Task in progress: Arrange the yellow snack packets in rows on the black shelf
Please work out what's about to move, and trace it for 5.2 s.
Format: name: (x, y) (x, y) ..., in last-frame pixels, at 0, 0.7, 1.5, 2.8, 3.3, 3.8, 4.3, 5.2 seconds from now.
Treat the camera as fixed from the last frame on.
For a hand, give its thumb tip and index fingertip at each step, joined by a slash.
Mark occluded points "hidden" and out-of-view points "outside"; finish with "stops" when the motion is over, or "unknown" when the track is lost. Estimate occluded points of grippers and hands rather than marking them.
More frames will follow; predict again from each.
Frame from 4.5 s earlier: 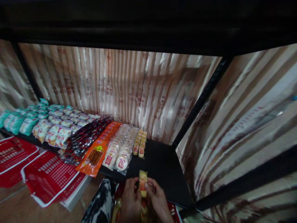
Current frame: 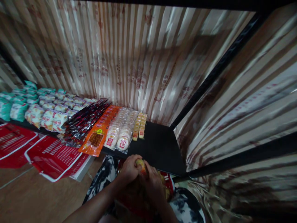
yellow snack packet: (141, 166) (145, 138) (143, 135) stops
yellow snack packet: hidden hidden hidden hidden hidden hidden (139, 165) (136, 138)
left hand: (138, 166)/(142, 159) (142, 149)/(144, 142) (141, 145)/(142, 140) unknown
right hand: (142, 172)/(144, 162) (144, 140)/(146, 138) (143, 140)/(144, 135) (132, 176)/(129, 170) unknown

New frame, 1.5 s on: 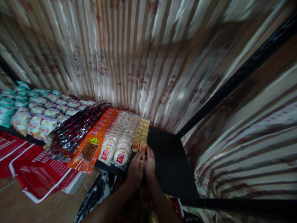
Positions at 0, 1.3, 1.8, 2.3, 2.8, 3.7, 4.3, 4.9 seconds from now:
yellow snack packet: hidden hidden hidden hidden (138, 192) (136, 150) stops
right hand: (144, 153)/(145, 145) (130, 196)/(127, 187) unknown

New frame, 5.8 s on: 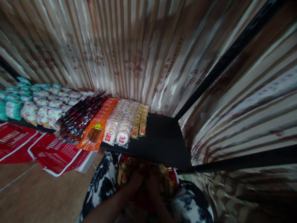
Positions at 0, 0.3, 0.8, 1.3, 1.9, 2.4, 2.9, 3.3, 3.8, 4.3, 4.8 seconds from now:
yellow snack packet: hidden hidden (144, 173) (144, 146) (143, 133) stops
left hand: (143, 175)/(146, 172) (141, 176)/(144, 172) (140, 179)/(145, 178) (139, 153)/(141, 147) (141, 146)/(143, 139) (141, 145)/(144, 138) (139, 151)/(143, 148) (137, 181)/(139, 177) (137, 182)/(138, 179) (140, 183)/(142, 177) (145, 177)/(145, 173)
right hand: (146, 173)/(145, 168) (146, 173)/(146, 168) (147, 178)/(149, 174) (146, 148)/(149, 144) (145, 136)/(148, 131) (145, 136)/(145, 132) (149, 147)/(149, 142) (141, 179)/(138, 172) (143, 181)/(139, 175) (153, 182)/(149, 175) (151, 179)/(149, 176)

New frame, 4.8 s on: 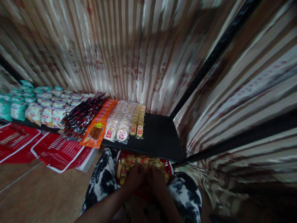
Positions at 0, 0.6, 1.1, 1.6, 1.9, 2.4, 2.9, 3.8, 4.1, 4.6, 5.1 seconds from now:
yellow snack packet: hidden (142, 152) (136, 134) (134, 132) stops
left hand: (144, 170)/(143, 167) (138, 151)/(141, 144) (134, 146)/(136, 139) (132, 143)/(135, 137) (133, 142)/(134, 137) (134, 143)/(134, 137) (135, 142)/(137, 135) (132, 153)/(136, 151) (124, 176)/(128, 172) (126, 175)/(130, 172) (138, 156)/(140, 157)
right hand: (149, 171)/(147, 169) (144, 157)/(143, 154) (137, 139)/(138, 138) (136, 137)/(137, 134) (137, 138)/(136, 134) (139, 140)/(136, 135) (142, 138)/(142, 132) (142, 148)/(139, 142) (132, 177)/(128, 176) (135, 177)/(131, 177) (151, 156)/(153, 150)

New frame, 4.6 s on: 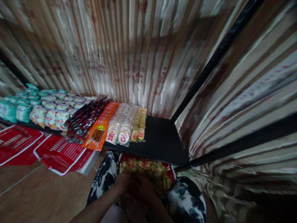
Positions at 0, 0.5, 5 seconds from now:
yellow snack packet: hidden (145, 161) (149, 114)
left hand: (127, 179)/(131, 176) (139, 159)/(142, 160) (135, 161)/(138, 163)
right hand: (136, 181)/(132, 180) (153, 160)/(155, 153) (139, 155)/(139, 152)

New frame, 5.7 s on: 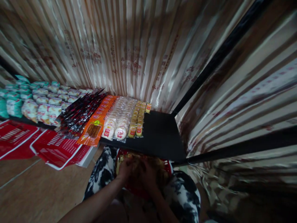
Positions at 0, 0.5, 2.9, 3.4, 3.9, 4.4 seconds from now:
yellow snack packet: hidden (140, 164) (154, 108) stops
left hand: (131, 165)/(133, 163) (137, 162)/(135, 161) unknown
right hand: (141, 166)/(139, 159) (145, 168)/(144, 160) (156, 113)/(156, 112) unknown

